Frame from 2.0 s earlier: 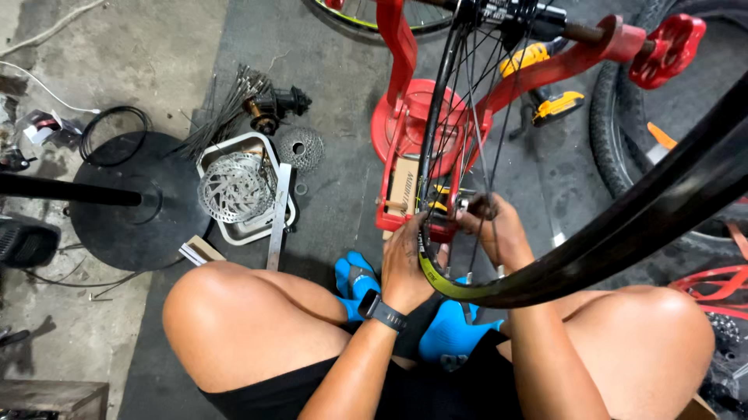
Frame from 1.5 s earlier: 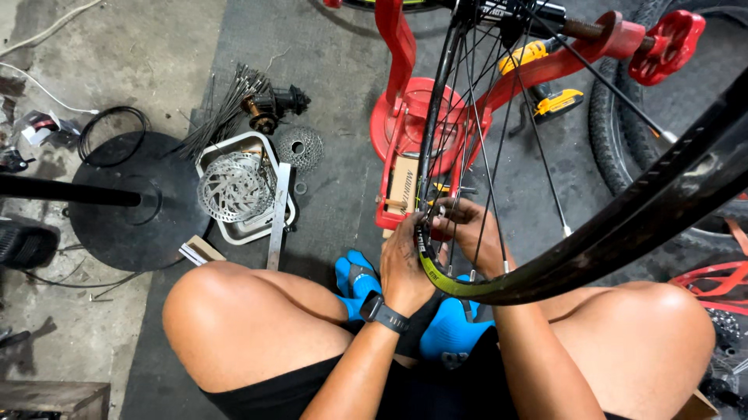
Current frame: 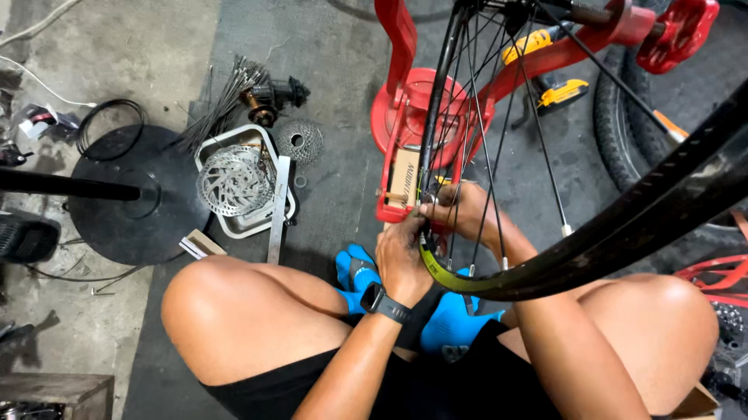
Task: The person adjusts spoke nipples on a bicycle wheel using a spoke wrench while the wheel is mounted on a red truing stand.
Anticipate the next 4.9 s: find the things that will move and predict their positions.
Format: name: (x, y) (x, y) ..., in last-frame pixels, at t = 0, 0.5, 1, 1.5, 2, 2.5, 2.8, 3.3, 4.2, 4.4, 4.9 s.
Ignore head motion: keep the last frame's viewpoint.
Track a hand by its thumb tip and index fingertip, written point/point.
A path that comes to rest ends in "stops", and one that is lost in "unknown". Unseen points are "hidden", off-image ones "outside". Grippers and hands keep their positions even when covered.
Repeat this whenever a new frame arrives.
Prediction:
small round silver spoke wrench: (429, 199) (427, 208) (436, 205) (463, 193) (439, 201) (429, 207) (430, 209) (431, 198) (429, 209) (431, 206) (436, 201)
left hand: (438, 238)/(431, 214) (435, 250)/(423, 214) (448, 243)/(421, 206) (442, 240)/(421, 201) (442, 238)/(419, 202) (447, 251)/(416, 196) (442, 250)/(426, 206) (437, 239)/(421, 209) (442, 241)/(423, 198) (438, 245)/(425, 210) (436, 235)/(412, 196)
right hand: (426, 208)/(438, 215) (438, 207)/(441, 202) (430, 220)/(424, 205) (456, 202)/(459, 185) (433, 210)/(435, 195) (438, 215)/(426, 205) (440, 214)/(432, 208) (437, 192)/(431, 205) (438, 210)/(437, 199) (440, 206)/(435, 200) (426, 209)/(441, 219)

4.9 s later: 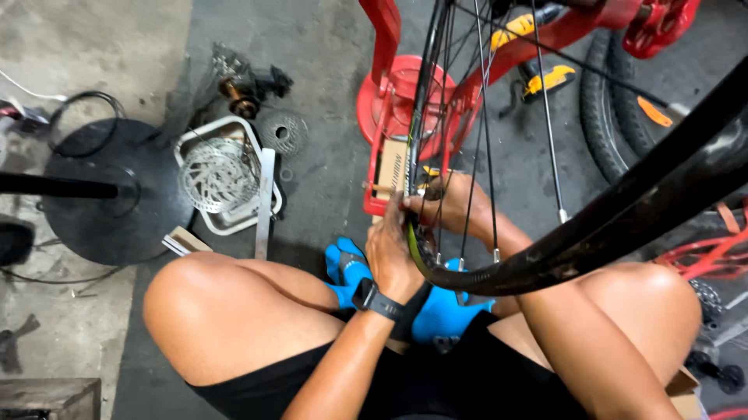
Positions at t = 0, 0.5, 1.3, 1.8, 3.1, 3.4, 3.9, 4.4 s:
black bicycle wheel with green decals: (531, 126) (526, 125) (523, 128) (518, 130) (517, 133) (518, 135) (518, 129) (521, 129)
small round silver spoke wrench: (422, 192) (420, 194) (439, 187) (417, 187) (421, 184) (450, 173) (450, 177) (454, 178)
left hand: (422, 228)/(397, 188) (427, 230)/(398, 190) (430, 231)/(407, 191) (427, 228)/(400, 187) (436, 241)/(407, 210) (425, 237)/(395, 189) (429, 238)/(411, 208) (439, 250)/(408, 214)
right hand: (412, 201)/(427, 211) (417, 205)/(412, 200) (435, 197)/(434, 180) (413, 197)/(417, 182) (425, 180)/(422, 179) (448, 176)/(457, 178) (448, 181)/(452, 180) (450, 183)/(454, 183)

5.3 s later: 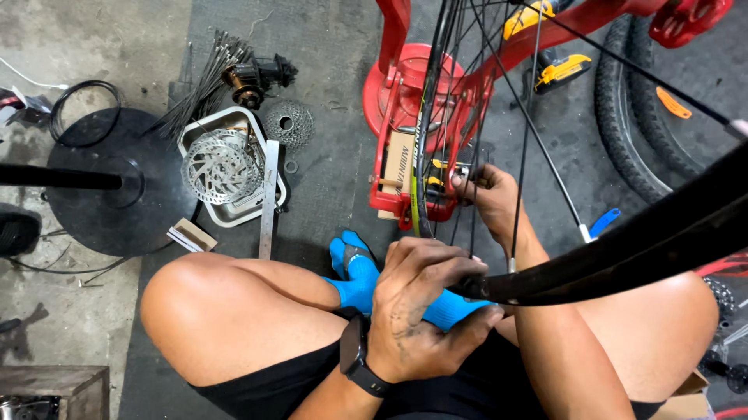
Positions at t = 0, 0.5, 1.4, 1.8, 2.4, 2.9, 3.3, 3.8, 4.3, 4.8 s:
small round silver spoke wrench: (460, 171) (458, 175) (441, 187) (428, 187) (427, 195) (432, 188) (455, 173) (444, 188) (430, 191) (426, 198)
left hand: (493, 311)/(472, 264) (445, 243)/(424, 209) (440, 227)/(416, 188) (435, 225)/(409, 190) (436, 241)/(415, 186) (447, 240)/(422, 202) (443, 233)/(416, 190) (441, 227)/(414, 193) (437, 229)/(412, 191) (437, 236)/(410, 181)
right hand: (456, 179)/(457, 178) (455, 184)/(453, 168) (434, 198)/(431, 182) (423, 196)/(428, 186) (441, 202)/(432, 190) (429, 197)/(420, 191) (445, 184)/(451, 181) (436, 198)/(435, 182) (423, 201)/(427, 190) (429, 208)/(418, 196)

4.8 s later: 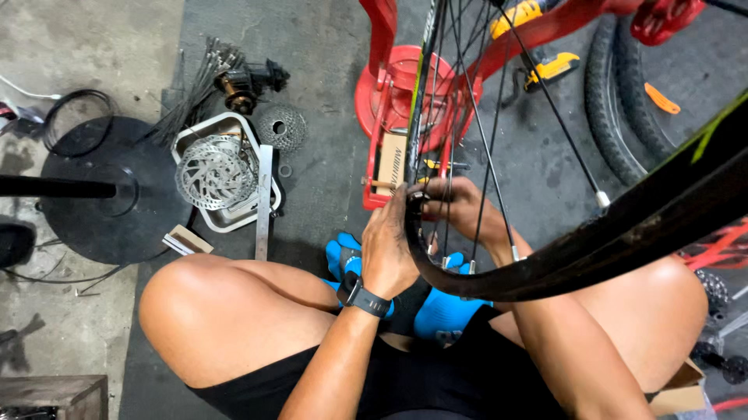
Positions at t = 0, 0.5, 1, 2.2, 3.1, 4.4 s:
small round silver spoke wrench: (418, 197) (427, 199) (441, 169) (422, 191) (420, 194) (427, 188)
left hand: (429, 235)/(401, 181) (435, 236)/(423, 208) (434, 230)/(406, 192) (428, 232)/(391, 185) (429, 239)/(419, 204) (431, 228)/(406, 191)
right hand: (421, 207)/(410, 196) (432, 203)/(414, 195) (441, 177)/(441, 175) (410, 200)/(411, 193) (419, 199)/(405, 197) (424, 200)/(425, 187)

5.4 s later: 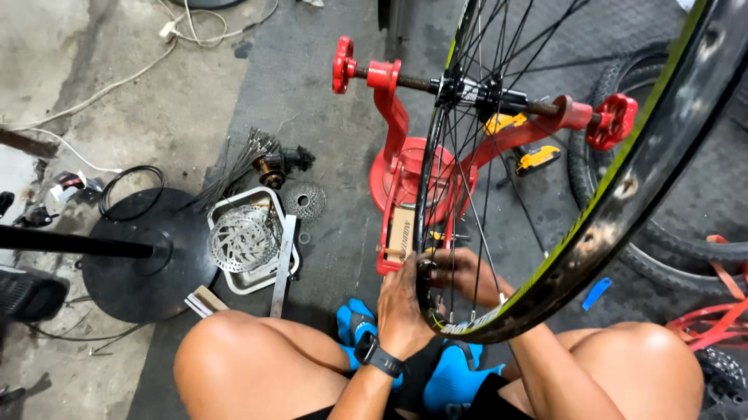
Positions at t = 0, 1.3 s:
black bicycle wheel with green decals: (543, 157) (519, 201)
small round silver spoke wrench: (427, 261) (452, 250)
left hand: (436, 303)/(416, 252) (436, 288)/(419, 254)
right hand: (432, 277)/(418, 266) (448, 259)/(450, 245)

